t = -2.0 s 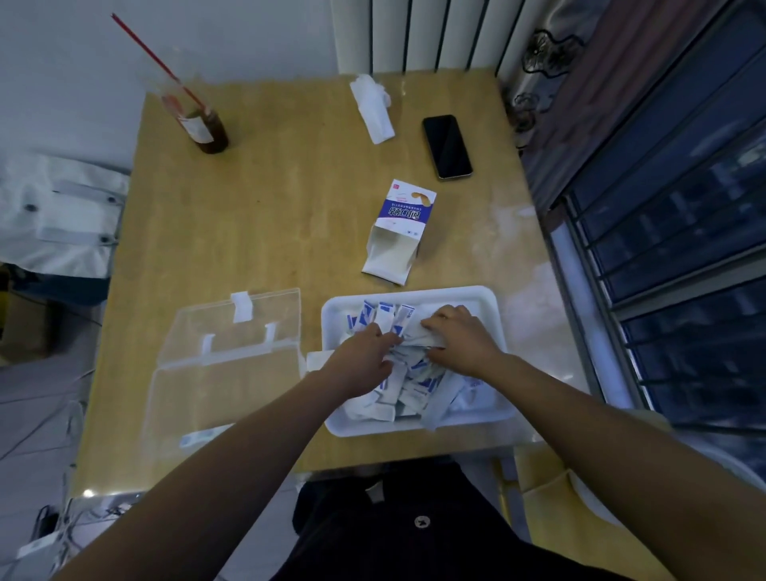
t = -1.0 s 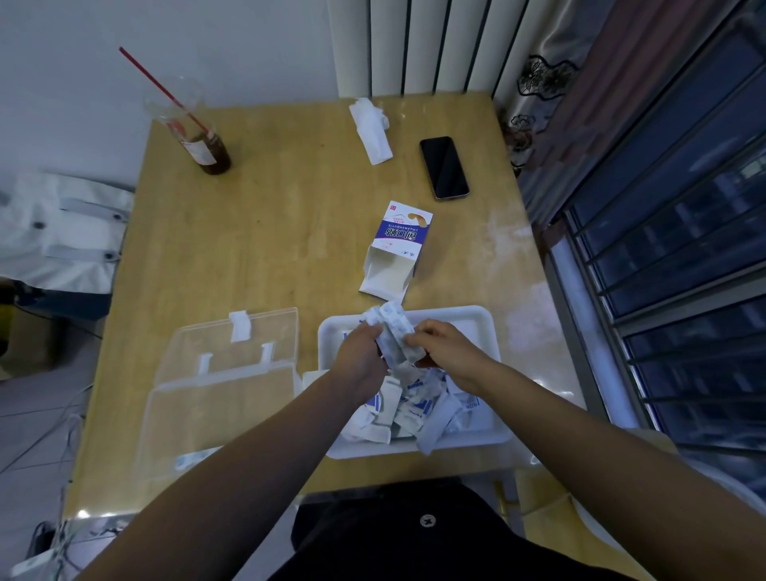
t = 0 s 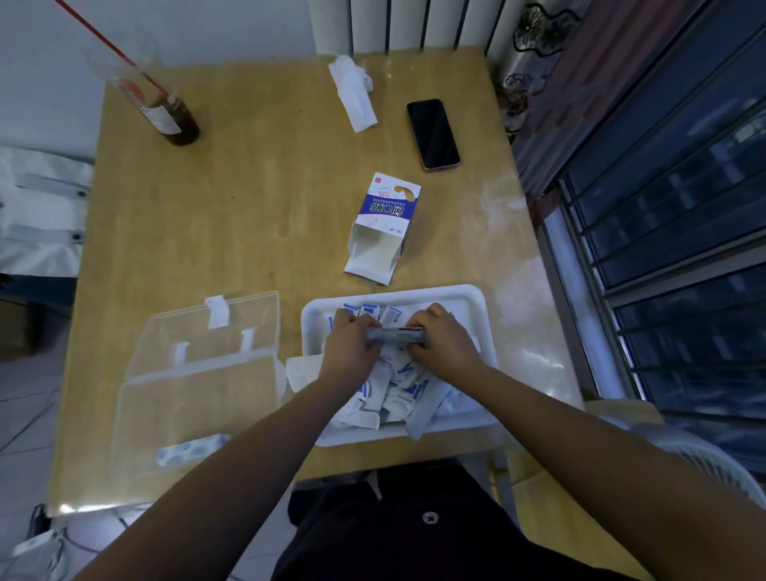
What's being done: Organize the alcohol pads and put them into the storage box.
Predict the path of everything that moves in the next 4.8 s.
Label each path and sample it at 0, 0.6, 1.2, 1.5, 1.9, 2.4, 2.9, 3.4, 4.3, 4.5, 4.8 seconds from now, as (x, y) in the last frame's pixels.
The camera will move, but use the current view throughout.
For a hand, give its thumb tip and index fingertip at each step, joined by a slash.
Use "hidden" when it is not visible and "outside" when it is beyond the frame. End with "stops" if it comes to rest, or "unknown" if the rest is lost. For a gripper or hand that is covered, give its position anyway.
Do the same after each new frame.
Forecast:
bunch of pale blue patterned packets: (395, 335) (386, 324) (362, 332) (363, 334) (369, 337) (379, 349) (288, 357) (175, 438) (209, 452) (206, 457) (197, 456)
blue and white packet: hidden hidden (387, 331) (406, 302) (411, 316) stops
left hand: (375, 339)/(377, 324) (368, 329)/(371, 325) (365, 334)/(356, 336) (364, 338)/(350, 339) (376, 342)/(363, 338) (357, 345)/(357, 342) (271, 350)/(274, 362) (131, 409)/(146, 399) (185, 440)/(204, 429) (186, 445)/(200, 437) (183, 402)/(200, 395)
right hand: (410, 341)/(410, 333) (393, 327)/(393, 331) (382, 331)/(387, 346) (404, 319)/(421, 334) (389, 349)/(394, 349) (394, 341)/(396, 350) (308, 346)/(301, 340) (209, 414)/(197, 411) (234, 433)/(233, 433) (229, 439)/(226, 439) (223, 388)/(210, 392)

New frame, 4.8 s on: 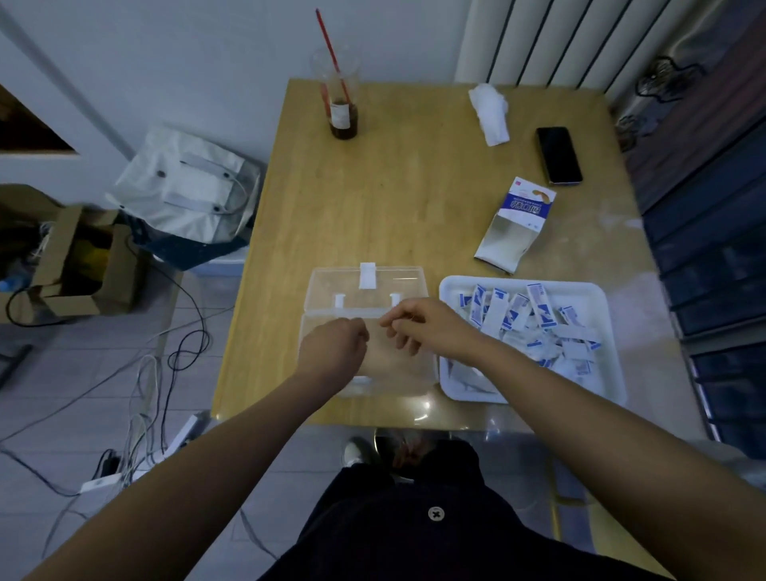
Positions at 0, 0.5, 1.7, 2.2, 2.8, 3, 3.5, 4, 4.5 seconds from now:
stack of blue and white packets: hidden hidden (540, 298) (543, 299) (540, 302) (526, 296) (540, 305) (530, 295) (520, 300)
left hand: (358, 331)/(364, 331) (465, 294)/(467, 291) (509, 329)/(492, 313) (476, 293)/(473, 280) (510, 301)/(502, 300) (524, 306)/(508, 306) (480, 303)/(463, 300) (506, 291)/(501, 292) (501, 295)/(498, 310)
right hand: (398, 322)/(385, 325) (546, 293)/(552, 302) (544, 298)/(538, 303) (543, 300)/(552, 302) (541, 304)/(546, 307) (529, 298)/(526, 299) (544, 305)/(545, 312) (531, 295)/(528, 294) (527, 300)/(523, 294)

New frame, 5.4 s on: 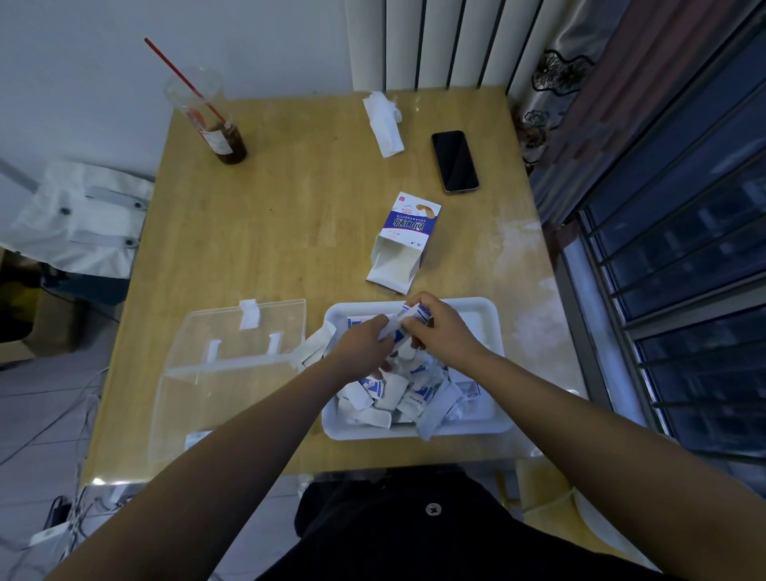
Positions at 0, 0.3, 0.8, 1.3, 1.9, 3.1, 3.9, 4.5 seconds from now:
stack of blue and white packets: (403, 321) (401, 329) (373, 324) (271, 372) (286, 428) hidden (292, 427) (292, 427)
left hand: (387, 338)/(392, 341) (390, 343)/(394, 343) (358, 327)/(363, 330) (268, 360)/(269, 365) (282, 416)/(280, 414) (363, 377)/(374, 360) (323, 332)/(328, 316) (374, 316)/(367, 304)
right hand: (406, 317)/(405, 313) (412, 309)/(418, 324) (383, 322)/(378, 330) (281, 361)/(284, 361) (297, 383)/(296, 358) (387, 384)/(396, 366) (395, 352)/(395, 340) (376, 323)/(382, 333)

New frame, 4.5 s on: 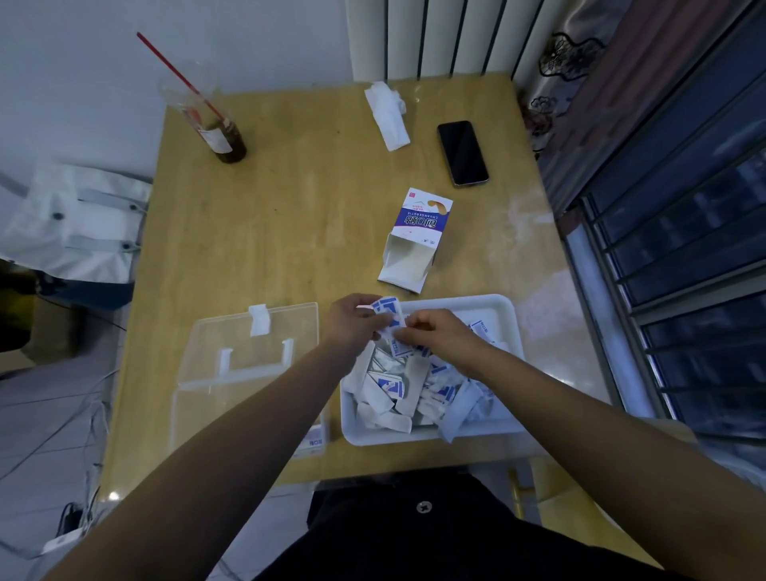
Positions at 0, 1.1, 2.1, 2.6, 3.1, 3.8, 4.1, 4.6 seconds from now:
stack of blue and white packets: (391, 323) (417, 341) (414, 337) (415, 334) (418, 324) (421, 337) (405, 352) (366, 357)
left hand: (391, 319)/(383, 306) (401, 338)/(404, 335) (401, 328)/(395, 329) (398, 327)/(398, 329) (367, 318)/(383, 320) (383, 325)/(379, 313) (384, 331)/(395, 331) (356, 334)/(353, 346)
right hand: (394, 327)/(401, 337) (426, 342)/(421, 350) (419, 337)/(413, 331) (417, 335)/(411, 332) (417, 324)/(407, 324) (420, 336)/(410, 333) (408, 355)/(401, 358) (369, 358)/(366, 365)

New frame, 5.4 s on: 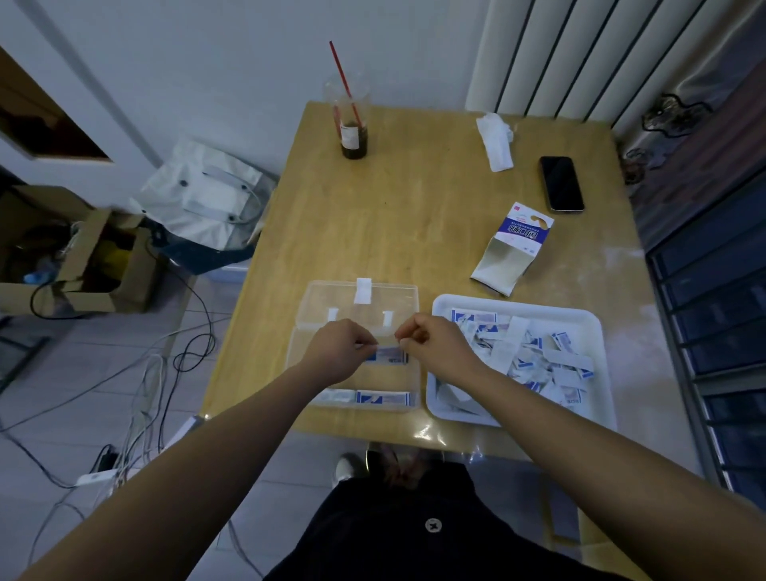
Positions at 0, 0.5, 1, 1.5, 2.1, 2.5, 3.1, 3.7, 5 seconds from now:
stack of blue and white packets: (385, 353) (389, 397) stops
bunch of pale blue patterned packets: hidden hidden hidden hidden (480, 347) (478, 345) (499, 332) (501, 319) (503, 310)
left hand: (375, 342)/(375, 345) (380, 387)/(383, 379) (383, 377)/(381, 375) (429, 328)/(429, 336) (459, 348)/(460, 329) (454, 346)/(454, 332) (472, 329)/(482, 335) (495, 321)/(491, 320) (461, 300)/(472, 317)
right hand: (406, 341)/(397, 336) (418, 350)/(414, 330) (421, 350)/(417, 331) (480, 345)/(479, 338) (478, 359)/(485, 340) (490, 356)/(496, 358) (510, 339)/(526, 343) (503, 318)/(501, 318) (506, 307)/(496, 303)

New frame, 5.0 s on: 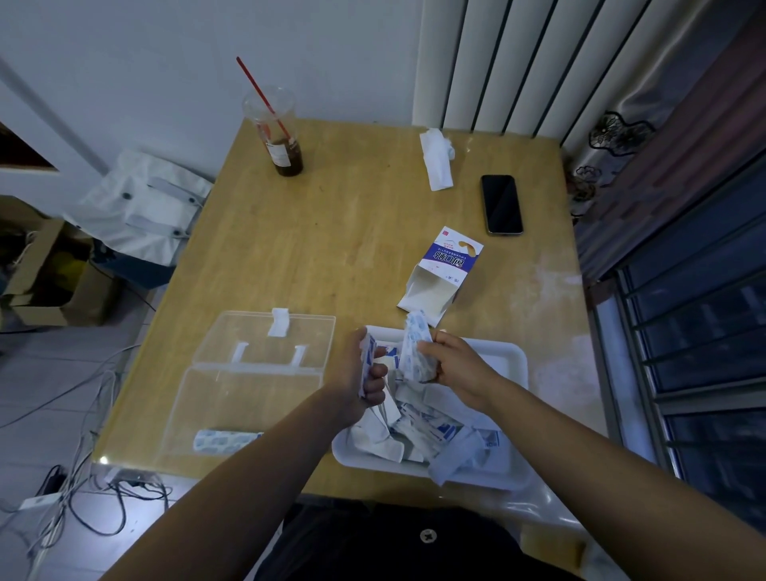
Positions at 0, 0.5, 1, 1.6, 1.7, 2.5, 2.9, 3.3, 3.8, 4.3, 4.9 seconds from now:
bunch of pale blue patterned packets: (416, 347) (423, 348) (421, 361) (423, 358) (421, 354) (415, 394) (412, 383) (387, 376) (341, 369) (276, 375) (246, 372)
single blue and white packet: (366, 363) (378, 366) (383, 370) hidden hidden hidden hidden hidden hidden hidden hidden
left hand: (370, 338)/(381, 356) (380, 352)/(392, 355) (387, 370)/(392, 371) (361, 359)/(369, 372) (363, 355)/(379, 361) (400, 361)/(418, 345) (388, 365)/(401, 363) (372, 355)/(371, 375) (328, 348)/(321, 369) (260, 351)/(264, 383) (219, 357)/(229, 372)
right hand: (419, 344)/(409, 339) (422, 348)/(414, 345) (421, 359)/(413, 355) (425, 355)/(420, 356) (421, 351)/(419, 358) (411, 402)/(394, 402) (415, 390)/(411, 394) (388, 390)/(386, 383) (357, 367)/(341, 360) (300, 361)/(279, 352) (262, 366)/(246, 358)

